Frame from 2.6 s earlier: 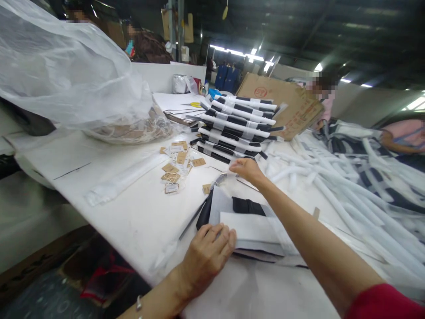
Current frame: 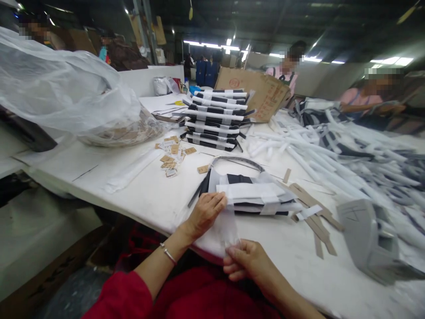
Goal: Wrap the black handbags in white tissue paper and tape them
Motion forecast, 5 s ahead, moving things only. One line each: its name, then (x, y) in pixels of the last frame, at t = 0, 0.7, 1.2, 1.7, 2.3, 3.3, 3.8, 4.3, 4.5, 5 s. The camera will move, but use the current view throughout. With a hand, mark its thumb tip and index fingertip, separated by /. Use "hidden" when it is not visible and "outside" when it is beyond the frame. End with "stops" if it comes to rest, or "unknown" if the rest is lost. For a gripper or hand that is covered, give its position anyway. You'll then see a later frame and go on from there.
white tissue paper strip: (228, 226) (228, 232) (227, 235) (225, 234) hidden (227, 237) (228, 240) (228, 242) (228, 242) (227, 238)
left hand: (218, 206)/(227, 200) (218, 205)/(227, 195) (221, 211)/(225, 200) (222, 207)/(227, 199) (228, 211)/(228, 198) (227, 210)/(228, 196) (225, 208)/(225, 193) (221, 205)/(224, 192) (222, 204)/(227, 197) (223, 209)/(229, 206)
right hand: (224, 249)/(227, 257) (231, 205)/(228, 200) (227, 200)/(219, 193) (232, 246)/(228, 227) unknown

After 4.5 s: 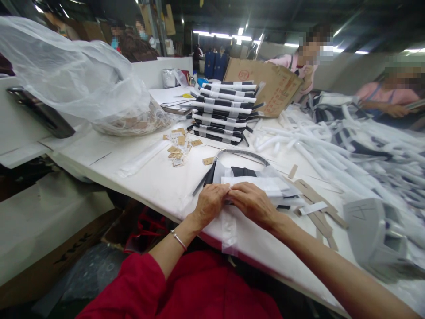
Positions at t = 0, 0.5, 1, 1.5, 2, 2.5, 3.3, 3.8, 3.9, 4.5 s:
black handbag wrapped in white tissue: (254, 186) (255, 187) (254, 190) (245, 185) (244, 182) (248, 186) (251, 186) stops
white tissue paper strip: (229, 229) (228, 225) (226, 223) (228, 183) (230, 188) (230, 186) (228, 184) (235, 182) stops
left hand: (225, 194)/(230, 188) (226, 199)/(231, 196) (228, 200)/(231, 197) (229, 195)/(228, 195) (223, 187)/(225, 192) (240, 205)/(239, 191) (230, 204)/(238, 192) (234, 202)/(241, 191) (235, 203)/(242, 191) (238, 203)/(239, 190)
right hand: (231, 201)/(228, 199) (233, 244)/(224, 239) (233, 241)/(224, 242) (227, 178)/(229, 182) (227, 181)/(230, 184) (229, 178)/(233, 182) (266, 165)/(265, 166) outside (419, 244)/(412, 255) outside

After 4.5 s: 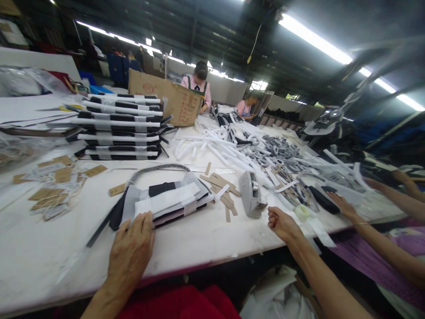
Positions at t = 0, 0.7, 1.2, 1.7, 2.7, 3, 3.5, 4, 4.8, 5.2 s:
black handbag wrapped in white tissue: (165, 200) (156, 206) (156, 206) (156, 206) (164, 202) (163, 203) (162, 204) (165, 203) (163, 191) (164, 189)
white tissue paper strip: (144, 207) (137, 212) (138, 214) (136, 212) (141, 213) (144, 218) (142, 217) (141, 216) hidden hidden
piece of clear tape: (267, 208) (151, 209) (140, 210) (144, 207) hidden hidden hidden hidden hidden hidden
left hand: (150, 228)/(150, 213) (144, 232)/(146, 215) (144, 233)/(147, 215) (145, 230)/(147, 215) (148, 226)/(148, 204) (146, 206)/(145, 192) (138, 210)/(140, 196) (127, 197)/(120, 192) (175, 221)/(182, 207) (199, 189)/(204, 173)
right hand: (264, 203)/(270, 208) (150, 214)/(163, 211) (141, 213)/(142, 204) (141, 199)/(134, 181) (170, 169)/(166, 167) (181, 194)/(179, 185) (185, 199)/(182, 188) (189, 182)/(189, 184) (196, 190)/(196, 180) (197, 184)/(197, 176)

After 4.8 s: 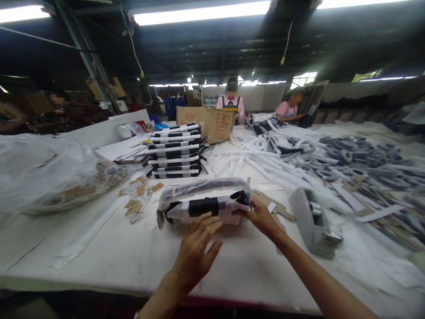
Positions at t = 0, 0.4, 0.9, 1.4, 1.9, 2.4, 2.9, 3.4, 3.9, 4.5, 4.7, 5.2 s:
left hand: (218, 242)/(223, 228) (241, 209)/(244, 192) (241, 214)/(240, 205) (234, 190)/(238, 189) (241, 195)/(243, 195) (237, 192)/(235, 197) (238, 200)/(242, 199) (242, 211)/(234, 200) (233, 209)/(237, 197) (238, 209)/(233, 199) (239, 211)/(235, 200) (237, 204)/(238, 199)

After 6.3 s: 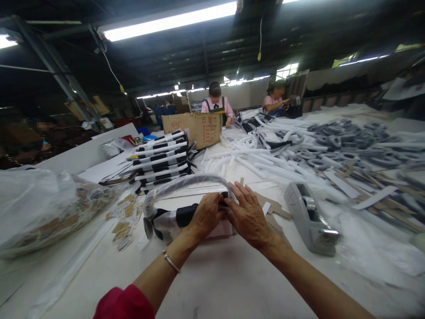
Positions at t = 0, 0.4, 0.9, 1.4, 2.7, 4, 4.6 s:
black handbag wrapped in white tissue: (193, 222) (191, 221) (190, 221) (190, 221) (193, 218) (202, 219) (202, 236)
white tissue paper strip: hidden hidden hidden hidden hidden (177, 224) (180, 248)
left hand: (223, 208)/(224, 204) (218, 208)/(221, 204) (217, 210)/(220, 205) (217, 211)/(222, 206) (228, 207)/(227, 209) (165, 232)/(153, 216) (168, 224)/(163, 226)
right hand: (227, 208)/(222, 201) (222, 210)/(220, 204) (221, 212)/(221, 207) (226, 206)/(225, 206) (227, 212)/(227, 200) (227, 219)/(230, 206) unknown

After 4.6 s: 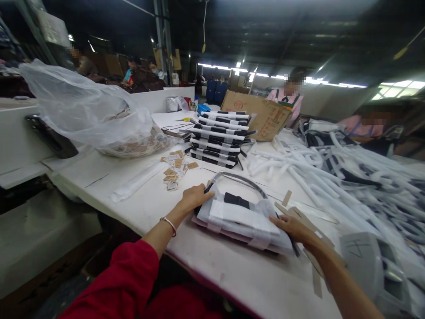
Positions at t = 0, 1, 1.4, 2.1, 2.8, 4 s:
left hand: (213, 191)/(205, 190) (223, 204)/(223, 190) (217, 228)/(228, 210) (240, 230)/(251, 218) (200, 218)/(207, 208) (224, 205)/(219, 193)

